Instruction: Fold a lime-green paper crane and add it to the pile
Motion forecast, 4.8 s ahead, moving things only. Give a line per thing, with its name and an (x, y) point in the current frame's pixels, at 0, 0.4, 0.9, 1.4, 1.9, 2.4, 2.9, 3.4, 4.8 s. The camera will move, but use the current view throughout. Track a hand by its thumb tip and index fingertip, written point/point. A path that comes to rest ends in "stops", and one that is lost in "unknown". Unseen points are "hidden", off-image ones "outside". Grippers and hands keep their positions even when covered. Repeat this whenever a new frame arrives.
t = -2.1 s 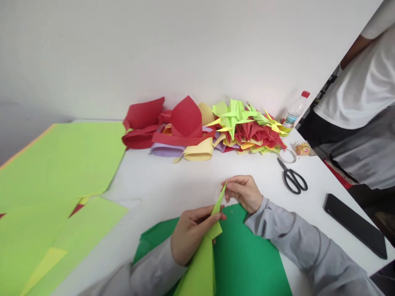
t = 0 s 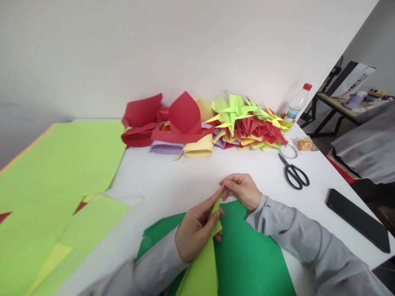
left hand: (226, 210)/(224, 188) (224, 209)/(220, 186) (224, 211)/(222, 188) (224, 212)/(220, 187) (225, 212)/(223, 189) (224, 212)/(222, 188) (223, 212)/(222, 189) (222, 210)/(218, 189) (223, 200)/(221, 208)
right hand: (224, 182)/(220, 186) (222, 180)/(222, 188) (223, 182)/(222, 189) (224, 180)/(221, 185) (224, 179)/(223, 186) (222, 183)/(222, 185) (223, 182)/(223, 185) (215, 190)/(221, 194) (216, 193)/(222, 195)

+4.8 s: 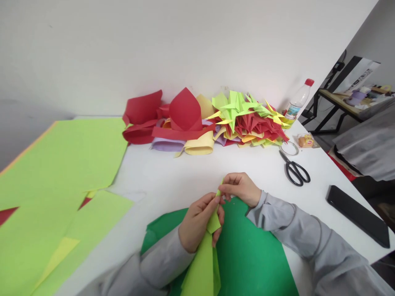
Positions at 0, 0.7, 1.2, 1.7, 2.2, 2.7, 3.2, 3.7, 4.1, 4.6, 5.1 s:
lime-green folded paper crane: (206, 247) (207, 246) (214, 243) (214, 243) (216, 243) (215, 242) (215, 242) (217, 238) (217, 236) (217, 234) (221, 228)
left hand: (224, 196)/(222, 204) (229, 200)/(228, 205) (232, 205)/(230, 217) (232, 206)/(231, 218) (228, 207)/(229, 218) (229, 204)/(231, 214) (231, 204)/(231, 216) (230, 203)/(231, 214) (230, 204)/(231, 215) (228, 201)/(230, 215) (231, 205)/(233, 214)
right hand: (217, 189)/(223, 191) (220, 185)/(224, 189) (222, 184)/(226, 186) (227, 176)/(227, 182) (224, 180)/(221, 182) (218, 195)/(224, 197) (221, 185)/(223, 191) (217, 199)/(222, 197) (213, 208)/(223, 204) (214, 206)/(222, 203) (220, 198)/(229, 197)

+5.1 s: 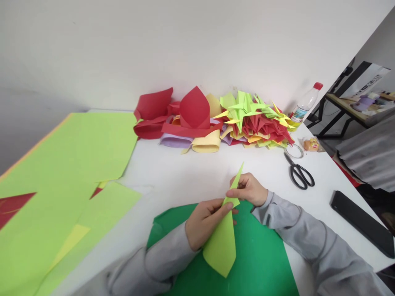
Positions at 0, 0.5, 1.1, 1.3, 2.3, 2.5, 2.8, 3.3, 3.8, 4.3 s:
lime-green folded paper crane: (226, 225) (229, 222) (229, 225) (230, 219) (232, 207) (233, 206) (228, 195) (226, 193) stops
left hand: (237, 204)/(237, 213) (237, 207)/(237, 218) (236, 205)/(237, 218) (236, 207)/(235, 224) (234, 207)/(221, 229) (232, 208)/(225, 228) (222, 201)/(226, 194) (217, 198)/(222, 197) (218, 196)/(215, 198) (217, 197)/(215, 200)
right hand: (226, 196)/(234, 196) (227, 197)/(235, 195) (224, 209)/(231, 205) (226, 200)/(237, 197) (232, 192)/(239, 190) (236, 190)/(242, 189) (237, 188)/(241, 185) (238, 187)/(240, 184) (242, 182)/(244, 178) (245, 177)/(246, 176)

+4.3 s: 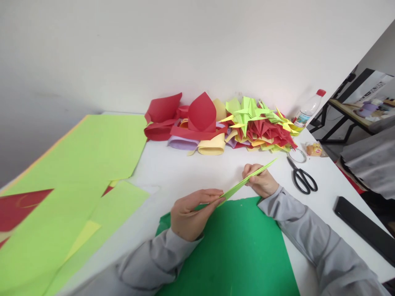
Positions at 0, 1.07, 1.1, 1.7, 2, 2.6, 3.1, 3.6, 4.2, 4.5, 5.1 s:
lime-green folded paper crane: (232, 192) (233, 220) (234, 221) (232, 221) (233, 221) (230, 219) (255, 222) (241, 185) (241, 195) (240, 222) (236, 222)
left hand: (222, 199)/(220, 201) (234, 208)/(235, 210) (234, 208)/(235, 211) (234, 204)/(226, 216) (233, 205)/(221, 216) (232, 206)/(215, 223) (226, 206)/(226, 204) (226, 196)/(222, 194) (216, 188)/(221, 185) (225, 201)/(225, 202) (227, 201)/(224, 202)
right hand: (249, 180)/(250, 178) (231, 208)/(240, 202) (230, 209)/(240, 203) (228, 206)/(239, 202) (229, 206)/(239, 202) (235, 196)/(236, 196) (222, 194)/(227, 226) (228, 191)/(228, 192) (227, 197)/(226, 185) (228, 205)/(238, 212) (226, 209)/(236, 214)

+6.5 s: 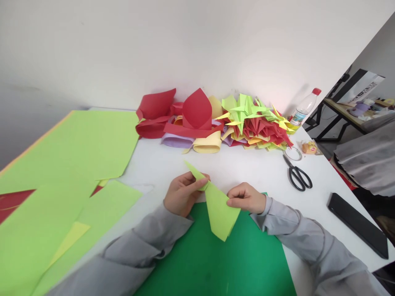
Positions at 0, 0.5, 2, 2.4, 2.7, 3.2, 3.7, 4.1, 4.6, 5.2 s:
lime-green folded paper crane: (217, 202) (211, 196) (227, 232) (232, 234) (233, 235) stops
left hand: (211, 179)/(208, 178) (205, 174)/(201, 173) (222, 198)/(217, 204) (222, 196)/(218, 204) (216, 192)/(212, 200) (211, 185)/(207, 191) (210, 181)/(210, 184) stops
right hand: (223, 205)/(239, 207) (223, 202)/(235, 207) (217, 211)/(235, 216) (220, 207)/(236, 215) stops

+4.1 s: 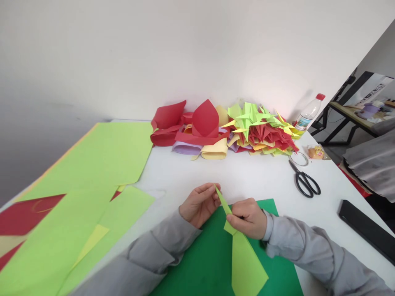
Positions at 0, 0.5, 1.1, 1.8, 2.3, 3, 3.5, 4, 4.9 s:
lime-green folded paper crane: (240, 243) (240, 243) (242, 244) (241, 245) (246, 239) (240, 225) (242, 217) (252, 225) (246, 204)
left hand: (218, 186)/(218, 189) (217, 187)/(218, 187) (219, 186)/(218, 188) (216, 181)/(216, 186) (215, 182)/(214, 190) (231, 201)/(221, 214) (230, 200)/(224, 207) (241, 230)/(242, 230) (234, 211)/(233, 199)
right hand: (227, 216)/(245, 222) (228, 216)/(246, 223) (227, 216)/(245, 222) (227, 219)/(245, 224) (225, 212)/(245, 219) (230, 197)/(235, 208) (232, 197)/(235, 206) (235, 220)/(237, 220) (252, 178)/(244, 186)

